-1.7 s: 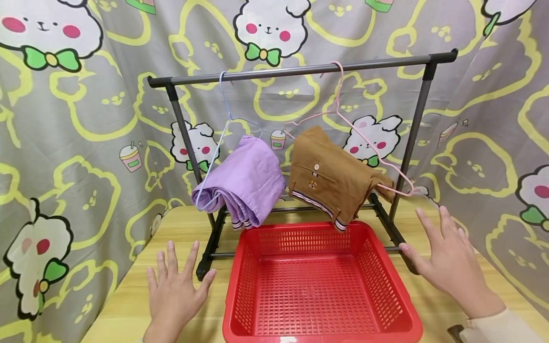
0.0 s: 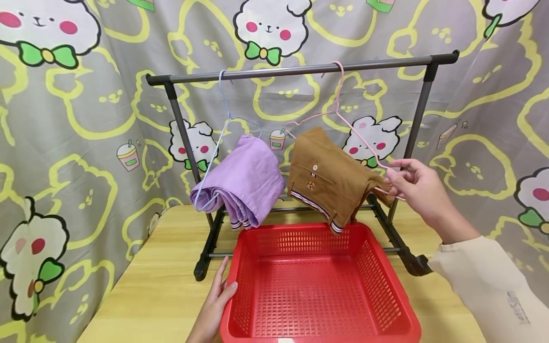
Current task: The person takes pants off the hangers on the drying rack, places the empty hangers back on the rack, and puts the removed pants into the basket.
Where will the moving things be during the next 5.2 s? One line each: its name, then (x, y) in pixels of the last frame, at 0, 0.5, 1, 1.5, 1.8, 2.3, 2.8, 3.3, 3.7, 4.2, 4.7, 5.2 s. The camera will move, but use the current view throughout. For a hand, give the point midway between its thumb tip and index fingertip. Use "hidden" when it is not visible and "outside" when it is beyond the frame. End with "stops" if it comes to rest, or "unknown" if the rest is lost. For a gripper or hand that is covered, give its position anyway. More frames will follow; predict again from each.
brown pants: (333, 178) (333, 177) (332, 177) (333, 178) (334, 179) (336, 180) (333, 183) (335, 180) (337, 181) (341, 179) (345, 181) (351, 181)
pink hanger: (343, 131) (342, 129) (342, 130) (342, 130) (342, 130) (343, 130) (339, 131) (341, 129) (342, 129) (346, 125) (350, 126) (357, 125)
right hand: (390, 170) (380, 169) (377, 167) (378, 167) (387, 170) (390, 169) (391, 166) (394, 164) (398, 165) (410, 164) (417, 167) (428, 167)

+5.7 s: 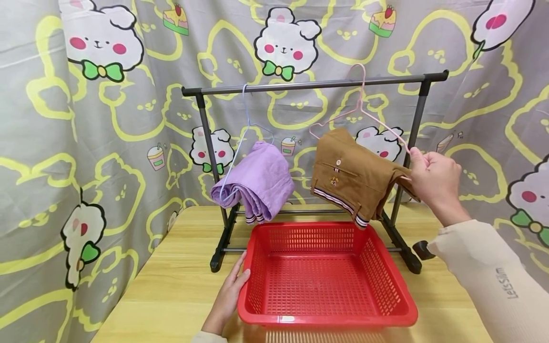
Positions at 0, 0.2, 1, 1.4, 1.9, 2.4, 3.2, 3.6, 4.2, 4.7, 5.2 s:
brown pants: (354, 175) (355, 176) (359, 174) (361, 174) (363, 176) (362, 180) (359, 183) (360, 186) stops
left hand: (246, 261) (246, 261) (246, 262) (245, 257) (246, 243) (258, 232) (297, 206) (309, 202) (312, 196) (314, 185) (314, 181)
right hand: (422, 162) (422, 162) (432, 160) (438, 161) (441, 163) (439, 168) (440, 170) stops

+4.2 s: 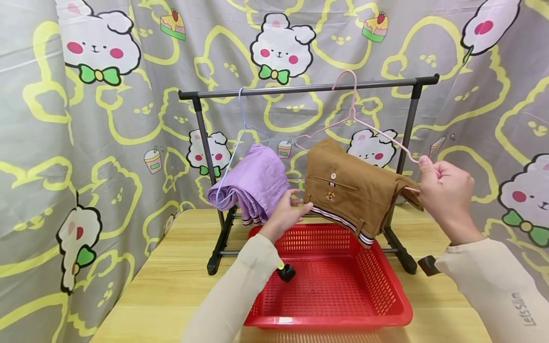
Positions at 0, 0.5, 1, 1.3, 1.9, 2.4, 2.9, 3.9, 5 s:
brown pants: (353, 189) (352, 189) (351, 189) (352, 189) (352, 193) (353, 194) (351, 195) (355, 203) (357, 203)
left hand: (307, 197) (310, 187) (310, 182) (309, 181) (320, 190) (322, 192) (320, 192) (322, 193) (303, 182)
right hand: (430, 172) (431, 174) (431, 173) (433, 173) (438, 172) (439, 173) (438, 172) (444, 175) (452, 173)

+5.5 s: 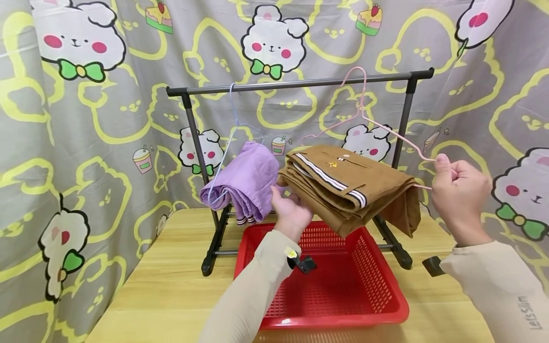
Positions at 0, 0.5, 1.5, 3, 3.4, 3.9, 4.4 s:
pink hanger: (363, 132) (360, 138) (358, 145) (352, 152) (351, 152) (352, 155) (361, 157)
left hand: (283, 180) (307, 169) (322, 179) stops
right hand: (449, 171) (445, 175) (449, 179) (413, 190) (407, 202) (402, 203) (403, 210)

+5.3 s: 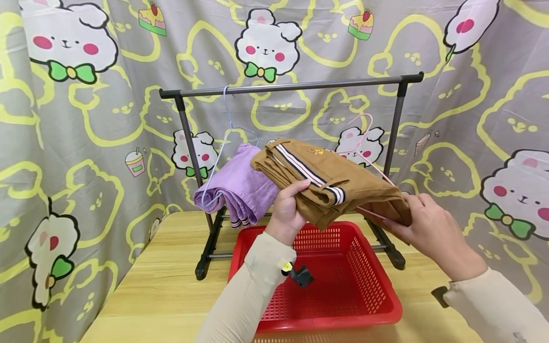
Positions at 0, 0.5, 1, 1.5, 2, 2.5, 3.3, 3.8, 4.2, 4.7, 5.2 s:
brown pants: (331, 183) (328, 179) (326, 183) (325, 186) (324, 192) (328, 203) (329, 219) (323, 230) (321, 239) (312, 246) (298, 253)
pink hanger: (359, 159) (364, 159) (409, 205) (404, 200) (368, 175) (368, 179) (371, 180) (376, 176) stops
left hand: (309, 177) (307, 174) (300, 174) (299, 176) (297, 181) (298, 192) (304, 207) (305, 219) (306, 228) (292, 234) (265, 229)
right hand: (395, 215) (402, 217) (434, 218) (431, 218) (436, 214) (437, 214) (439, 213) (445, 210) stops

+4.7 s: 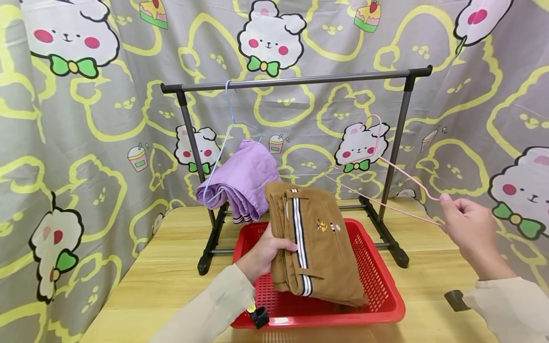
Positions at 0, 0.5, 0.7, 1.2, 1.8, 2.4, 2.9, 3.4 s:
brown pants: (314, 244) (300, 251) (297, 256) (298, 262) (299, 263) (303, 265) stops
pink hanger: (381, 174) (381, 174) (379, 174) (379, 176) (381, 175) (376, 176) (370, 174) (367, 171)
left hand: (294, 231) (267, 226) (260, 224) (256, 228) (251, 219) (298, 249) (312, 273) (317, 278)
right hand: (450, 210) (451, 211) (449, 211) (448, 212) (452, 212) (443, 211) (437, 208) (430, 203)

